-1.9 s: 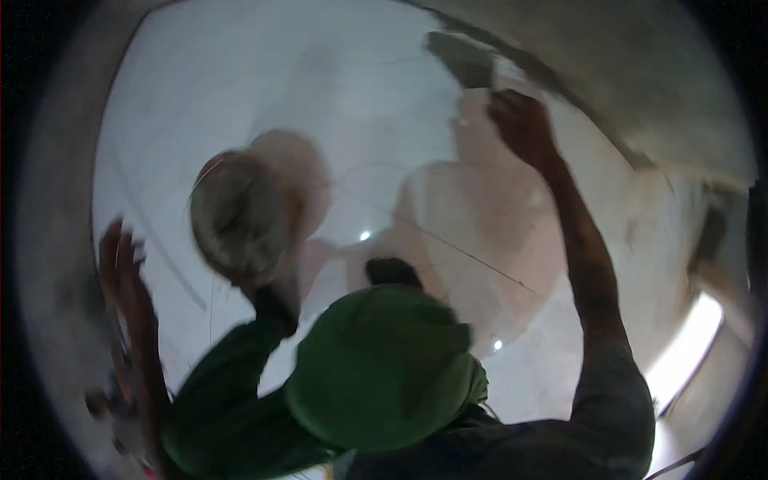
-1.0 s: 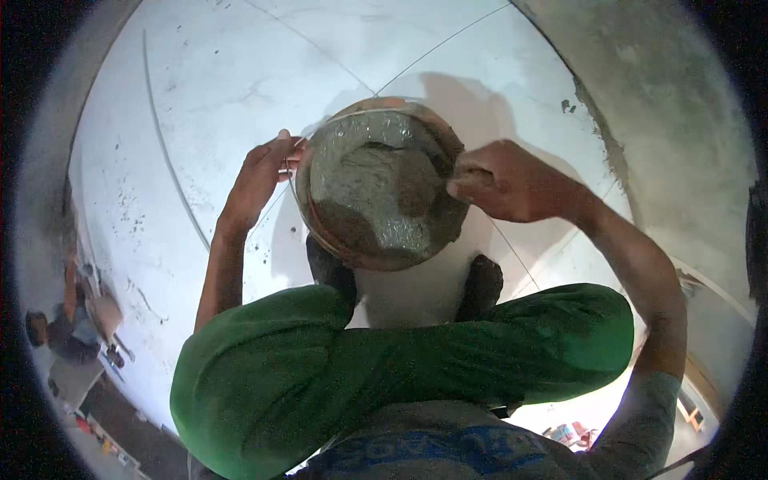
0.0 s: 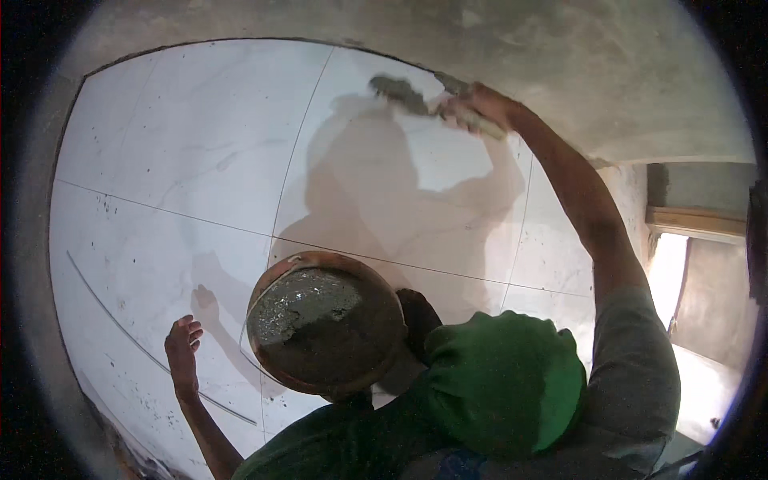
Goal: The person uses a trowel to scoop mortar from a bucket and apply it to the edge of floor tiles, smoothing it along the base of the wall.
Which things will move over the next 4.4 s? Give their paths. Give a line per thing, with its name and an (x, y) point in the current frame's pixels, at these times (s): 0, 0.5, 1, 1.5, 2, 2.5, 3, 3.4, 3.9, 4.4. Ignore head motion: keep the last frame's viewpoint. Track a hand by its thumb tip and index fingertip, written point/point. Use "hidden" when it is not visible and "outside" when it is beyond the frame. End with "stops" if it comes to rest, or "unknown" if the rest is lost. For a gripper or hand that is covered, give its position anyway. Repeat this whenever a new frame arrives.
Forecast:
pointed metal trowel with wooden handle: (414, 102) (423, 84) (427, 77) (420, 79) (376, 111) (373, 65) (349, 102) (365, 68) (382, 135) (394, 82)
left hand: (181, 323)/(192, 320) (204, 334)/(213, 336) (207, 331)/(215, 332) (213, 336)/(221, 336) (220, 348)/(228, 350) (222, 359)/(229, 360) (222, 348)/(229, 349) (221, 349)/(230, 350) (217, 344)/(226, 346) (214, 341)/(220, 342)
right hand: (442, 99)/(447, 112) (446, 92)/(453, 102) (448, 80)/(458, 93) (438, 94)/(447, 103) (417, 112)/(427, 118) (384, 75)/(394, 85) (367, 97)/(384, 109) (380, 80)/(393, 89) (420, 129)/(429, 132) (409, 89)/(426, 102)

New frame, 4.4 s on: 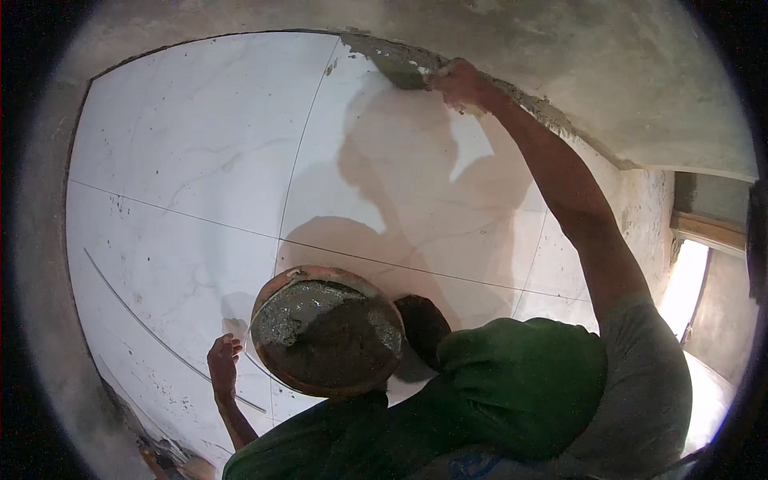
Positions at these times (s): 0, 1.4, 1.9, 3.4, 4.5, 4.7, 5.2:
pointed metal trowel with wooden handle: (407, 73) (443, 70) (308, 95) (301, 270) (312, 48) (305, 56) (299, 39)
left hand: (226, 337)/(233, 336) (231, 342)/(238, 341) (238, 358)/(243, 357) (228, 302)/(210, 292) (243, 300)/(206, 295) stops
right hand: (423, 81)/(442, 95) (469, 90)/(479, 87) (337, 77)/(356, 88) (360, 257)/(373, 248) (331, 50)/(348, 57) (330, 70)/(344, 71) (302, 74)/(313, 68)

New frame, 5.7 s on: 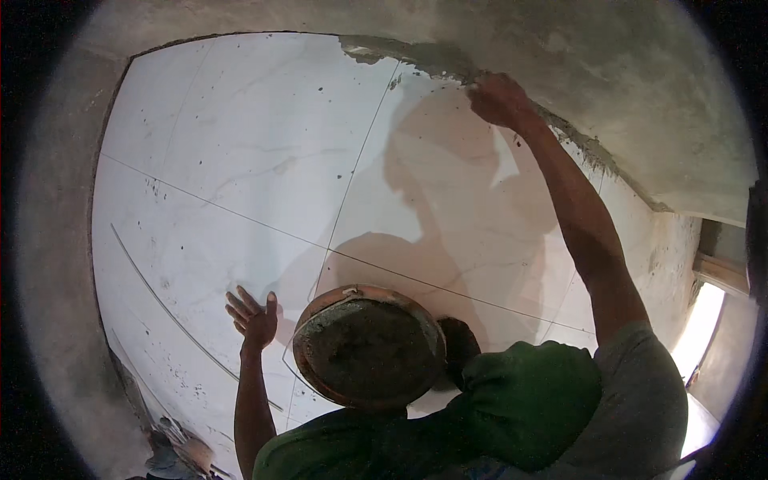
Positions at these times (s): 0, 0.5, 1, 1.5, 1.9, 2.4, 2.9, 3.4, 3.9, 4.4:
pointed metal trowel with wooden handle: (449, 62) (486, 69) (506, 82) (529, 112) (494, 83) (457, 64) (403, 40) (385, 46) (422, 62) (519, 96)
right hand: (465, 94)/(470, 89) (505, 108)/(507, 103) (530, 116)/(538, 110) (536, 133)/(545, 127) (514, 114)/(520, 101) (469, 86)/(482, 84) (429, 67)/(442, 64) (394, 75)/(407, 74) (427, 104)/(435, 97) (528, 131)/(535, 125)

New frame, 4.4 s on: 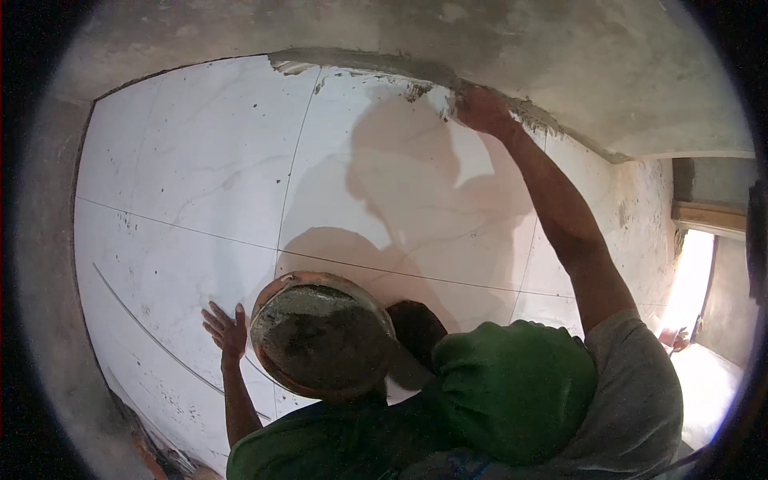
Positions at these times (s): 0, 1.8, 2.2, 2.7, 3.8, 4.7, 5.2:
pointed metal trowel with wooden handle: (443, 76) (248, 225) (137, 203) (242, 142) (84, 194) (103, 243) (164, 136)
orange bucket of mortar: (323, 336) (246, 314) (146, 264) (131, 243) (122, 248) (114, 253) (114, 253)
right hand: (456, 106)/(465, 100) (280, 263)/(295, 269) (139, 214)/(153, 216) (222, 111)/(236, 114) (84, 195)/(91, 176) (100, 228)/(112, 214) (174, 120)/(191, 121)

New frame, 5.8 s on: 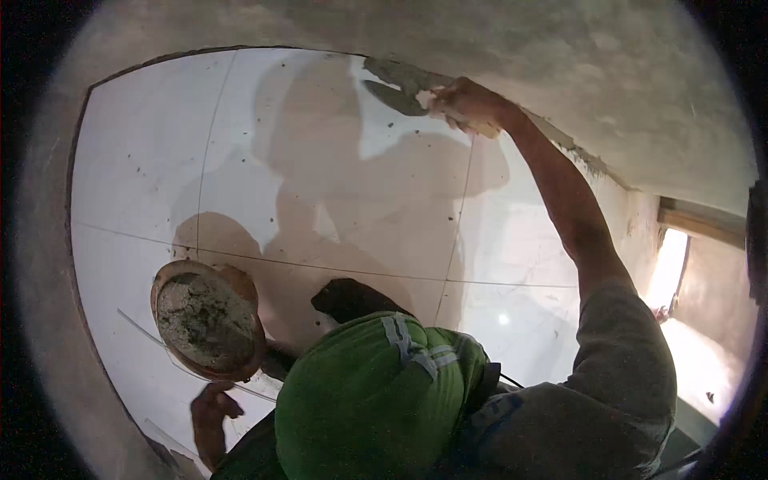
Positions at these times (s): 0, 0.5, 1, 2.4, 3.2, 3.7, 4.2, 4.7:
pointed metal trowel with wooden handle: (406, 101) (434, 108) (477, 89) (445, 95) (386, 83) (358, 84) (398, 99) (468, 80)
left hand: (226, 394)/(230, 382) (115, 300)/(123, 301) (126, 314)/(132, 312) (131, 329)/(136, 325) (135, 345)/(139, 341) (139, 356)/(144, 353) (139, 347)/(144, 344) (136, 334)/(140, 332)
right hand: (436, 99)/(443, 108) (464, 140)/(466, 133) (473, 114)/(475, 103) (471, 128)/(477, 124) (412, 104)/(422, 103) (381, 84)/(389, 97) (407, 101)/(408, 94) (489, 107)/(487, 98)

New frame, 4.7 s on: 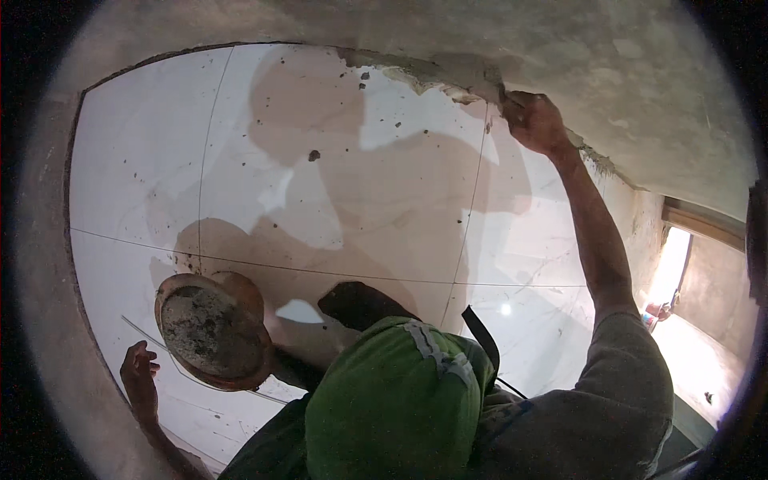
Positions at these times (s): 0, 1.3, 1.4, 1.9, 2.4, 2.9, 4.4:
pointed metal trowel with wooden handle: (480, 78) (470, 64) (496, 79) (513, 109) (450, 71) (496, 79) (183, 311)
left hand: (142, 346)/(146, 342) (133, 322)/(137, 315) (131, 327)/(136, 320) (137, 326)/(142, 321) (140, 342)/(144, 337) (140, 334)/(144, 329) (172, 345)/(187, 335)
right hand: (501, 107)/(499, 97) (513, 95)/(511, 86) (523, 108)/(522, 95) (522, 127)/(523, 118) (473, 101)/(472, 89) (517, 116)/(517, 106) (214, 323)/(215, 311)

